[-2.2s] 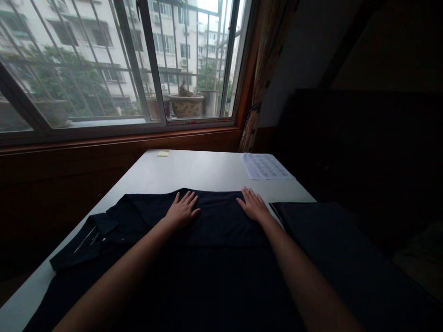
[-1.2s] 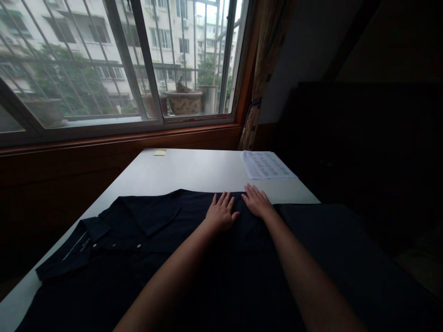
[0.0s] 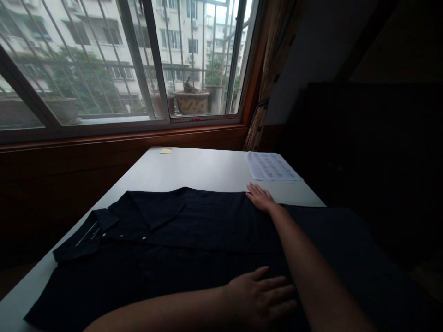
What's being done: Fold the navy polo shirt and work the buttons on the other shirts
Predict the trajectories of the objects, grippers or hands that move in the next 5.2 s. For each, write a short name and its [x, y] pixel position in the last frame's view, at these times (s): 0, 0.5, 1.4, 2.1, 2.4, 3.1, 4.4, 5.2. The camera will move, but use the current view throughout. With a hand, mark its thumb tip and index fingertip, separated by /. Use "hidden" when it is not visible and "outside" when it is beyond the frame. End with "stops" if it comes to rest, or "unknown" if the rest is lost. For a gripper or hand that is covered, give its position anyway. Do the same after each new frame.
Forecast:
navy polo shirt: [176, 251] [176, 251] [176, 251] [176, 251] [176, 251] [169, 265] [169, 269] [170, 270]
left hand: outside/[297, 302] outside [128, 249]/[134, 229] [128, 248]/[134, 229] [127, 250]/[134, 232] [128, 249]/[134, 230] [129, 248]/[134, 229] [138, 282]/[152, 257]
right hand: [247, 194]/[247, 186] [248, 194]/[248, 186] [208, 302]/[210, 262] [223, 327]/[211, 292] outside/[260, 307] outside outside/[308, 320] outside

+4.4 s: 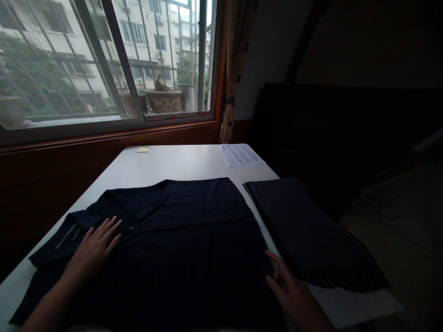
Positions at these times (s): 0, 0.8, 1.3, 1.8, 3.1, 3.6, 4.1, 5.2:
navy polo shirt: [159, 251] [161, 250] [165, 251] [165, 251] [165, 251] [167, 244] [168, 240] [165, 236]
left hand: [118, 238]/[121, 222] [132, 260]/[142, 238] [150, 296]/[163, 267] [170, 233]/[173, 214] [162, 210]/[161, 198] [124, 195]/[128, 189] [123, 193]/[125, 192] unknown
right hand: [270, 274]/[266, 253] [281, 310]/[264, 270] unknown

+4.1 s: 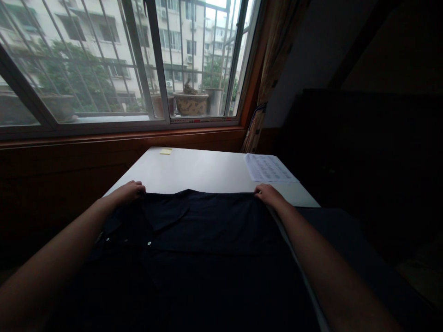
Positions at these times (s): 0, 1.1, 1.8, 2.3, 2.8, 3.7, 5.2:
navy polo shirt: [181, 258] [181, 258] [191, 292] [188, 294] [187, 278] [189, 264] [190, 266]
right hand: [253, 194]/[253, 190] [266, 191]/[266, 191] [343, 309]/[332, 299] outside [300, 324]/[292, 316] [179, 326]/[178, 309] [155, 314]/[154, 325]

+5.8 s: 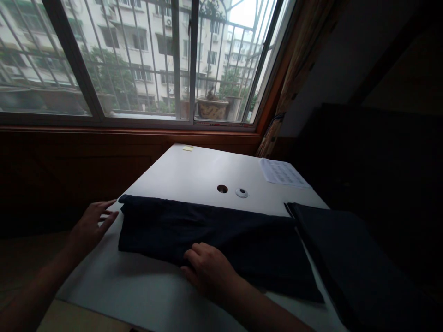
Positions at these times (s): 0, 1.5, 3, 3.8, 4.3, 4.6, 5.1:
left hand: [116, 215]/[117, 204] [142, 250]/[154, 236] [129, 248]/[147, 238] [176, 263]/[190, 263] [187, 253]/[199, 246] [216, 229]/[221, 210] [205, 225]/[206, 207]
right hand: [184, 270]/[187, 264] [238, 267]/[229, 255] [336, 302]/[326, 300] [333, 302]/[320, 299] [333, 299]/[317, 297] [259, 235]/[254, 219] [250, 235]/[249, 219]

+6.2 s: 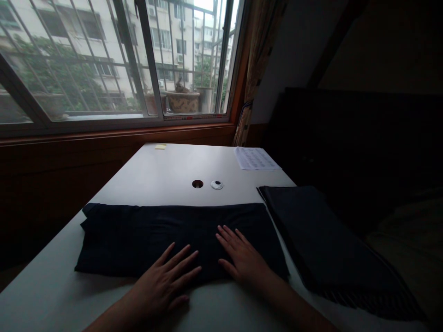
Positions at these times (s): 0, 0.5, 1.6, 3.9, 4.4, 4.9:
left hand: [187, 297]/[203, 270] [176, 290]/[195, 275] [154, 280]/[156, 288] [92, 207]/[84, 210] [90, 210]/[82, 210] unknown
right hand: [220, 262]/[215, 236] [255, 251]/[250, 232] [290, 265]/[279, 270] [174, 254]/[172, 243] [127, 276]/[130, 275] [129, 279]/[131, 277]

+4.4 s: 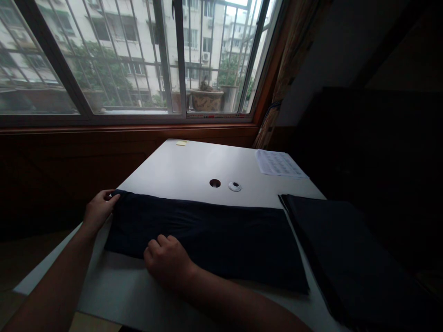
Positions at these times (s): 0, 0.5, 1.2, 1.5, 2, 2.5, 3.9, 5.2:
right hand: [148, 259]/[150, 259] [149, 262]/[152, 261] [191, 231]/[193, 212] [222, 233]/[223, 215] [210, 257]/[205, 231] [195, 285]/[186, 257] [281, 281]/[284, 298] [293, 256]/[294, 243]

